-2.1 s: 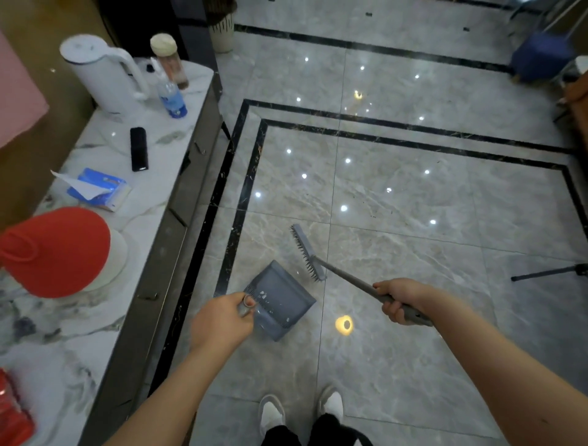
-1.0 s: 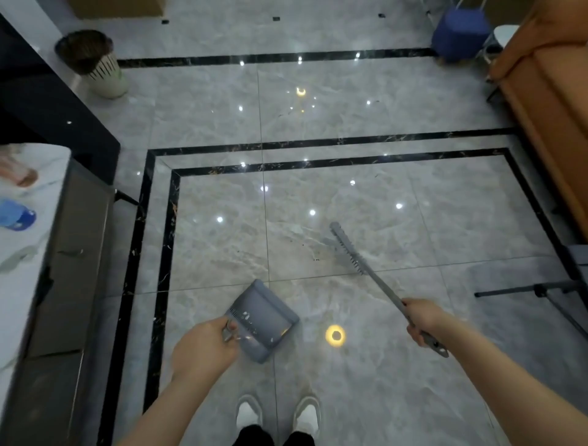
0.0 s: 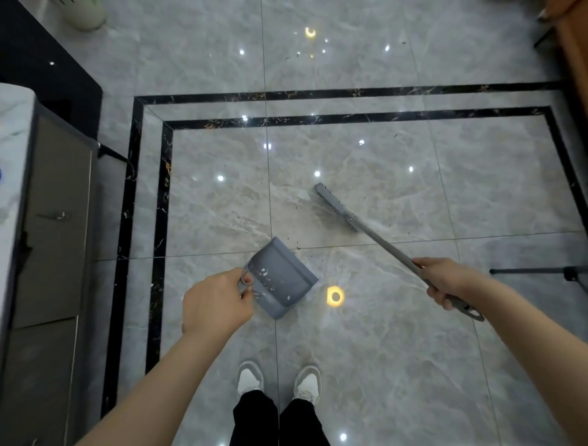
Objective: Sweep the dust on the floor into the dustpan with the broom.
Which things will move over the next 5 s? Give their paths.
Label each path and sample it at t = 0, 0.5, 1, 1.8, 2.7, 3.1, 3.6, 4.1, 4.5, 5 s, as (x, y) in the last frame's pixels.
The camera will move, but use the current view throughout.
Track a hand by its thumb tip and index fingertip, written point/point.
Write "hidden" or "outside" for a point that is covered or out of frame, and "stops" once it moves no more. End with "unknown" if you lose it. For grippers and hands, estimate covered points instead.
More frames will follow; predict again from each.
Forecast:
gray long-handled dustpan: (278, 278) (276, 285) (276, 291) (283, 298) (277, 322) (273, 332) (311, 355) (342, 377) (340, 374) (337, 373)
gray broom: (386, 246) (355, 271) (343, 290) (374, 292) (368, 317) (336, 351) (445, 369) (413, 401) (411, 406) (430, 397)
left hand: (246, 280)/(250, 280) (244, 282)/(247, 281) (243, 281)/(246, 279) (240, 287)/(244, 289) (232, 316)/(236, 317) (229, 315)/(233, 320) (269, 339)/(269, 346) (306, 351)/(305, 352) (305, 344)/(304, 343) (304, 345)/(300, 345)
right hand: (426, 271)/(406, 263) (406, 289)/(388, 279) (395, 311)/(376, 301) (416, 319)/(398, 306) (408, 350)/(389, 333) (370, 384)/(354, 365) (478, 421)/(453, 398) outside/(439, 421) outside/(423, 417) outside/(444, 415)

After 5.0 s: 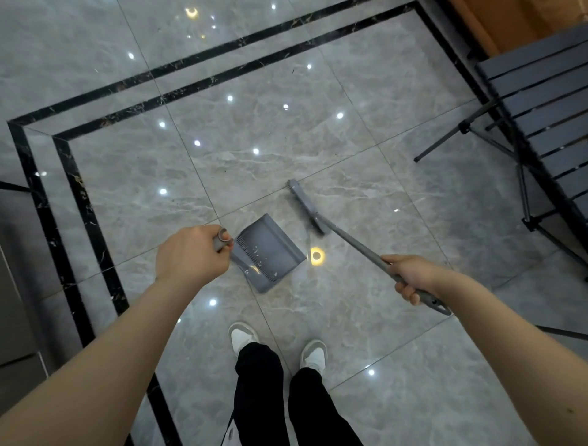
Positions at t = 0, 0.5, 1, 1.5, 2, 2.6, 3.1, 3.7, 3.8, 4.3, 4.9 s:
gray long-handled dustpan: (266, 253) (265, 261) (241, 299) (222, 300) (123, 277) (25, 230) (39, 189) (30, 194) (28, 196) (29, 198) (21, 202)
gray broom: (360, 247) (344, 265) (344, 292) (333, 251) (236, 211) (184, 144) (180, 143) (136, 153) (132, 168) (133, 168) (123, 158)
left hand: (225, 239)/(225, 243) (218, 254)/(221, 259) (185, 304)/(189, 309) (180, 309)/(185, 315) (72, 305)/(87, 312) outside outside outside outside outside outside
right hand: (394, 270)/(377, 257) (383, 286)/(369, 276) (381, 307)/(364, 296) (373, 267)/(360, 258) (275, 216)/(266, 212) (211, 152)/(208, 154) (204, 139)/(200, 147) (162, 142)/(159, 152) (156, 154)/(153, 165) (157, 156)/(156, 166) (148, 142)/(147, 152)

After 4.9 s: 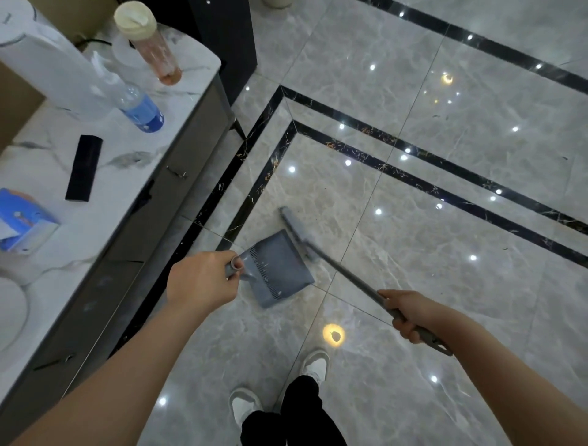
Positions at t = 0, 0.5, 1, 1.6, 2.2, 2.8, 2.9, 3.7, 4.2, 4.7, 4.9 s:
gray long-handled dustpan: (275, 269) (255, 284) (137, 346) (86, 373) (74, 376) (63, 388) (51, 394) outside outside outside outside
gray broom: (355, 280) (349, 274) (291, 301) (210, 329) (204, 321) (197, 334) (194, 325) (138, 328) (105, 367) (107, 374) (104, 386)
left hand: (237, 265)/(237, 266) (223, 281)/(224, 285) (72, 369)/(73, 371) (27, 389)/(32, 393) (28, 386)/(29, 392) (19, 398)/(23, 408) (8, 412)/(11, 423) outside outside outside outside
right hand: (391, 304)/(374, 294) (388, 303)/(372, 293) (315, 329)/(310, 314) (236, 347)/(223, 347) (226, 337)/(224, 328) (220, 353)/(223, 343) (221, 346)/(216, 329) (149, 342)/(153, 324) (123, 371)/(128, 356) (127, 381)/(131, 367) (131, 386)/(132, 371)

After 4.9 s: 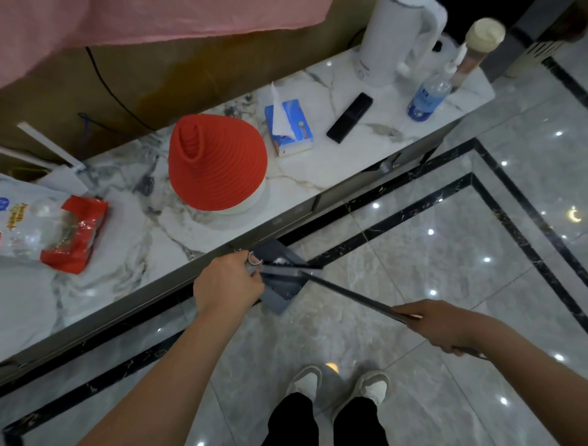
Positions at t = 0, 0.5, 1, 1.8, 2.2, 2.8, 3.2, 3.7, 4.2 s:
gray long-handled dustpan: (280, 279) (289, 322) (273, 418) outside outside outside outside outside outside
gray broom: (360, 299) (428, 331) (429, 412) (366, 445) outside outside outside outside outside
left hand: (253, 263)/(251, 267) (249, 309)/(248, 315) (213, 417)/(210, 422) (199, 433)/(198, 433) (199, 432)/(197, 432) (186, 444)/outside outside outside outside
right hand: (410, 316)/(388, 303) (464, 356)/(449, 340) outside/(437, 428) outside outside outside outside outside outside

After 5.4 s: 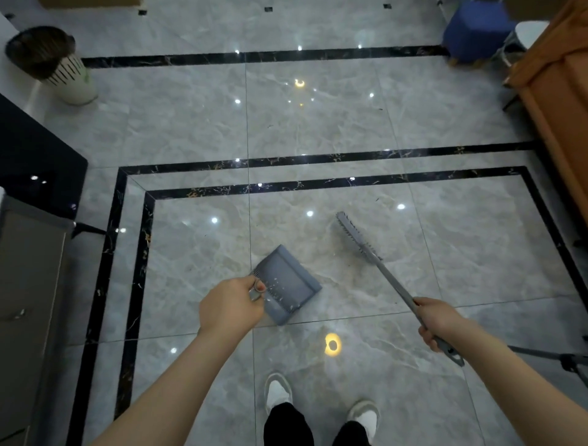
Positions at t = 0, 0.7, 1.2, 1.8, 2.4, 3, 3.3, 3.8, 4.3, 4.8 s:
gray long-handled dustpan: (284, 284) (295, 265) (303, 270) (408, 302) (421, 306) (400, 302) (341, 284) (185, 270) (100, 236) (70, 184)
gray broom: (395, 283) (383, 266) (396, 280) (490, 350) (497, 334) (463, 326) (412, 274) (283, 218) (198, 170) (182, 129)
left hand: (258, 288)/(263, 294) (269, 255)/(270, 255) (270, 262)/(268, 269) (384, 294)/(389, 299) (397, 291)/(400, 288) (378, 293)/(384, 295) (316, 271)/(319, 269) (151, 271)/(157, 277) (57, 243)/(67, 248) (31, 196)/(36, 199)
right hand: (422, 308)/(405, 303) (415, 286)/(399, 277) (434, 305)/(419, 297) (523, 384)/(501, 372) (536, 375)/(512, 355) (511, 360)/(489, 347) (449, 295)/(430, 291) (307, 236)/(300, 240) (225, 175)/(220, 186) (205, 128)/(204, 138)

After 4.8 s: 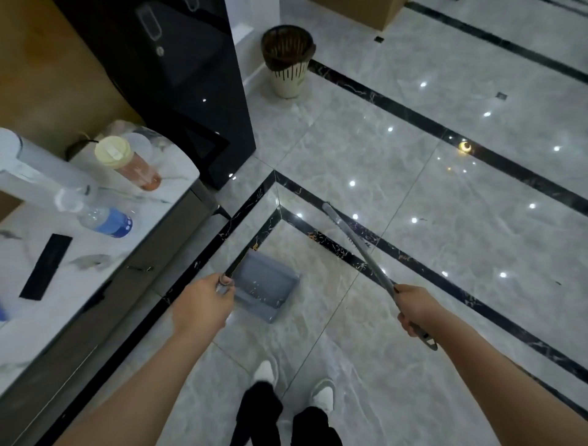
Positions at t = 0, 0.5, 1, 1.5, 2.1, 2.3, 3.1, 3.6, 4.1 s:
gray long-handled dustpan: (263, 286) (235, 234) (231, 224) (232, 229) (252, 235) (267, 244) (263, 280) (263, 286) (261, 291)
gray broom: (376, 269) (320, 219) (299, 233) (307, 217) (336, 247) (375, 264) (352, 289) (340, 303) (321, 317)
left hand: (231, 280)/(232, 287) (215, 231)/(216, 233) (215, 218)/(215, 220) (214, 221)/(214, 221) (222, 228)/(220, 232) (223, 235)/(224, 238) (217, 268)/(218, 272) stops
right hand: (401, 295)/(389, 289) (336, 238)/(332, 231) (319, 242)/(314, 238) (326, 229)/(321, 224) (364, 267)/(353, 260) (398, 285)/(386, 277) (378, 308)/(365, 301) (370, 321)/(358, 313) (349, 335)/(338, 327)

